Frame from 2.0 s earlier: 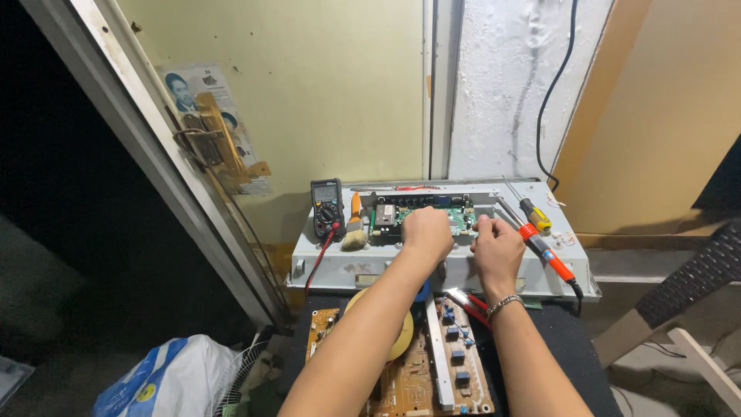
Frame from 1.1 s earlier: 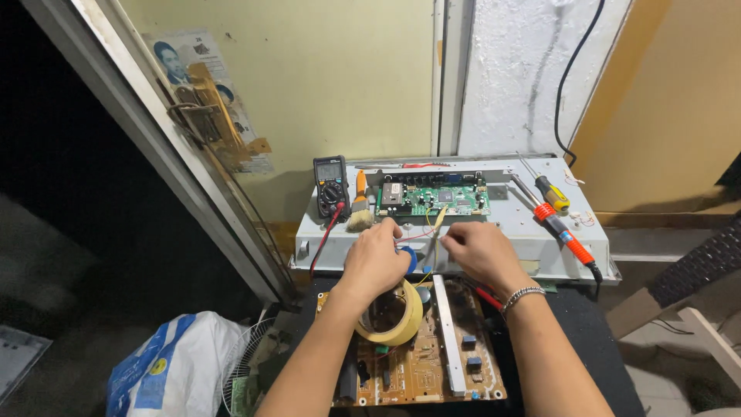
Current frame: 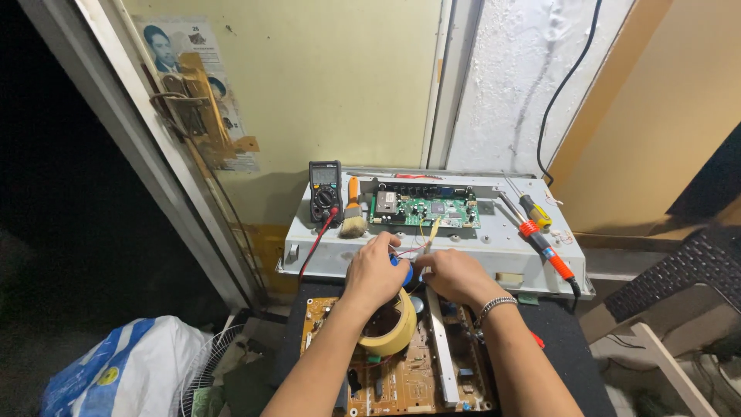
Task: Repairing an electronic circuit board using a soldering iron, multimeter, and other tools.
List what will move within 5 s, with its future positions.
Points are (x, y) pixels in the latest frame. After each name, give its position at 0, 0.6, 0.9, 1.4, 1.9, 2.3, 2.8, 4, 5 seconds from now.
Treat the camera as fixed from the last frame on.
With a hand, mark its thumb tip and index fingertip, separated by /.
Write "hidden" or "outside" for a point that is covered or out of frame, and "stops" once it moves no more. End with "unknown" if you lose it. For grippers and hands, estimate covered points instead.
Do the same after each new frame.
left hand: (405, 262)/(397, 247) (406, 262)/(399, 248) (408, 264)/(401, 250) (409, 263)/(402, 250) (410, 265)/(403, 250) (414, 272)/(406, 251) (414, 274)/(407, 253) (420, 239)/(422, 234) (415, 240)/(415, 242)
right hand: (425, 277)/(415, 275) (421, 279)/(424, 277) (426, 276)/(425, 277) (431, 282)/(433, 279) (435, 283)/(429, 278) (430, 279)/(431, 276) (428, 277)/(433, 275) (435, 237)/(431, 232) (421, 246)/(417, 248)

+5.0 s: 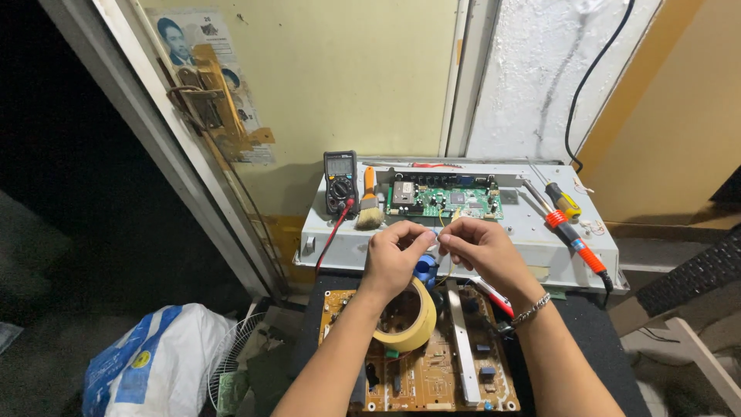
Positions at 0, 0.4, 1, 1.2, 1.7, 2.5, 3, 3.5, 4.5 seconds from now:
blue solder wire spool: (425, 271) (420, 270) (517, 197) (510, 207) (513, 216) (507, 221) stops
small blue electronic component: (438, 235) (419, 227) (417, 225) (419, 226) (419, 226) (420, 226) (429, 233) stops
left hand: (433, 234)/(433, 236) (419, 226)/(421, 230) (415, 227)/(418, 230) (417, 229)/(420, 230) (416, 227)/(417, 233) (420, 230)/(423, 220) (427, 233)/(427, 226) (424, 233)/(425, 226) (428, 238)/(429, 225)
right hand: (440, 240)/(436, 242) (426, 266)/(433, 268) (524, 197)/(525, 209) (509, 202)/(521, 217) (510, 204)/(529, 223) (509, 200)/(520, 195) (434, 238)/(430, 228) (434, 235)/(435, 229) (627, 259)/(572, 253)

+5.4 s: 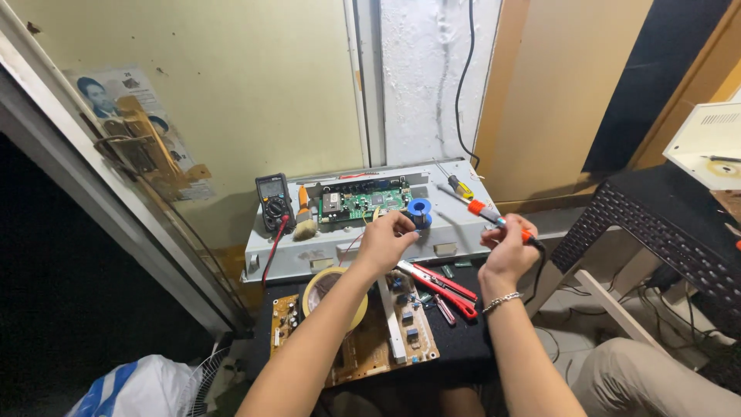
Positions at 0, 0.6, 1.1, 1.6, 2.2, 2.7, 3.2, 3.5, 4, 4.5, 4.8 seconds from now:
orange soldering iron: (491, 217) (509, 220) (505, 240) stops
small blue electronic component: (417, 234) (425, 240) stops
left hand: (416, 236)/(413, 230) (430, 248)/(423, 240) (428, 244)/(421, 238) stops
right hand: (510, 217)/(511, 218) (529, 225)/(522, 226) (534, 236)/(526, 244) (532, 238)/(526, 244) (528, 237)/(522, 244) stops

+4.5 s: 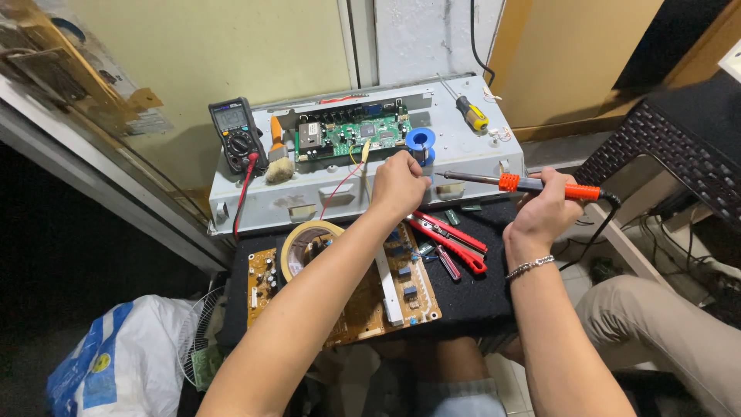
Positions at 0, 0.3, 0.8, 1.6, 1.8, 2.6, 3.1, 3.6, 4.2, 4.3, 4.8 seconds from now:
small blue electronic component: (430, 180) (429, 180) (428, 179) (427, 179) (427, 180) (426, 165) (401, 136) (348, 114) (332, 123) (331, 126) (337, 129)
left hand: (425, 181)/(418, 176) (425, 182)/(417, 176) (423, 182)/(415, 176) (423, 181)/(415, 174) (423, 180)/(416, 175) (422, 169)/(415, 163) (396, 142)/(396, 136) (342, 117)/(342, 108) (326, 125)/(332, 119) (324, 128)/(331, 122) (335, 133)/(334, 122)

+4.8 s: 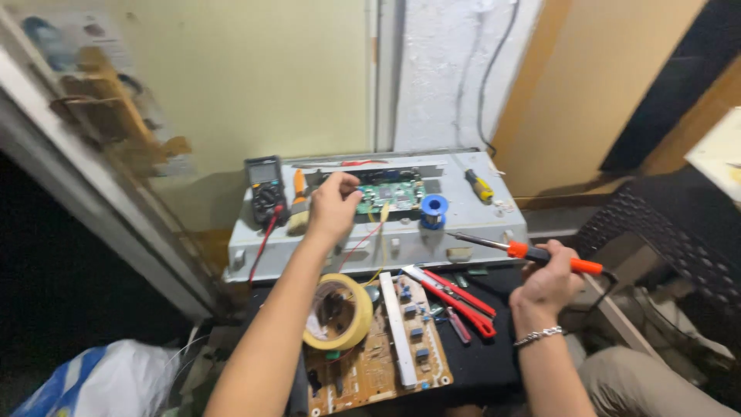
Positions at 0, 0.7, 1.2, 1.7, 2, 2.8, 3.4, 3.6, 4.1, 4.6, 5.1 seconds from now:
orange soldering iron: (535, 254) (512, 175) (494, 176) (483, 183) (480, 184) (477, 186) (448, 195) (443, 196) (434, 194) (425, 193) (420, 178)
right hand: (555, 243)/(542, 251) (536, 167)/(518, 170) (511, 175)/(493, 172) (490, 180)/(485, 176) (486, 179)/(481, 175) (488, 179)/(482, 177) (452, 188)/(449, 184) (447, 190)/(443, 185) (435, 187)/(433, 184) (421, 186)/(422, 184) (419, 167)/(416, 178)

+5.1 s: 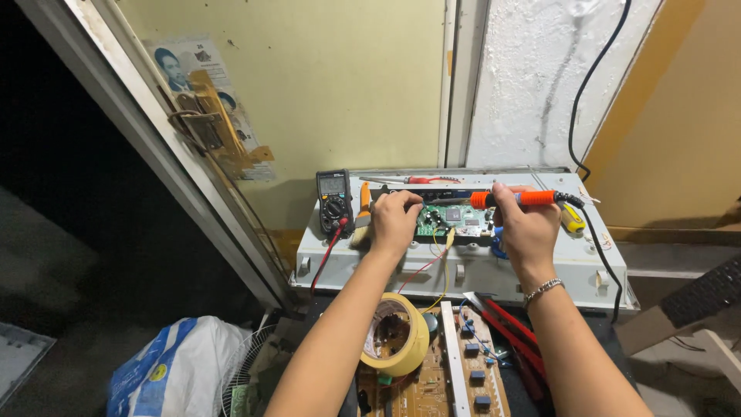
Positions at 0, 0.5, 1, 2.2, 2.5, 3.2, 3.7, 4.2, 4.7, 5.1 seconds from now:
orange soldering iron: (496, 199) (494, 198) (493, 198) (492, 198) (492, 199) (494, 199) (506, 198) (542, 203) (555, 201) (552, 202)
right hand: (495, 187)/(491, 198) (490, 186)/(488, 197) (490, 185)/(488, 196) (490, 187)/(486, 198) (491, 188)/(487, 197) (492, 187)/(489, 196) (507, 184)/(502, 196) (552, 187)/(544, 197) (570, 185)/(558, 194) (569, 186)/(556, 195)

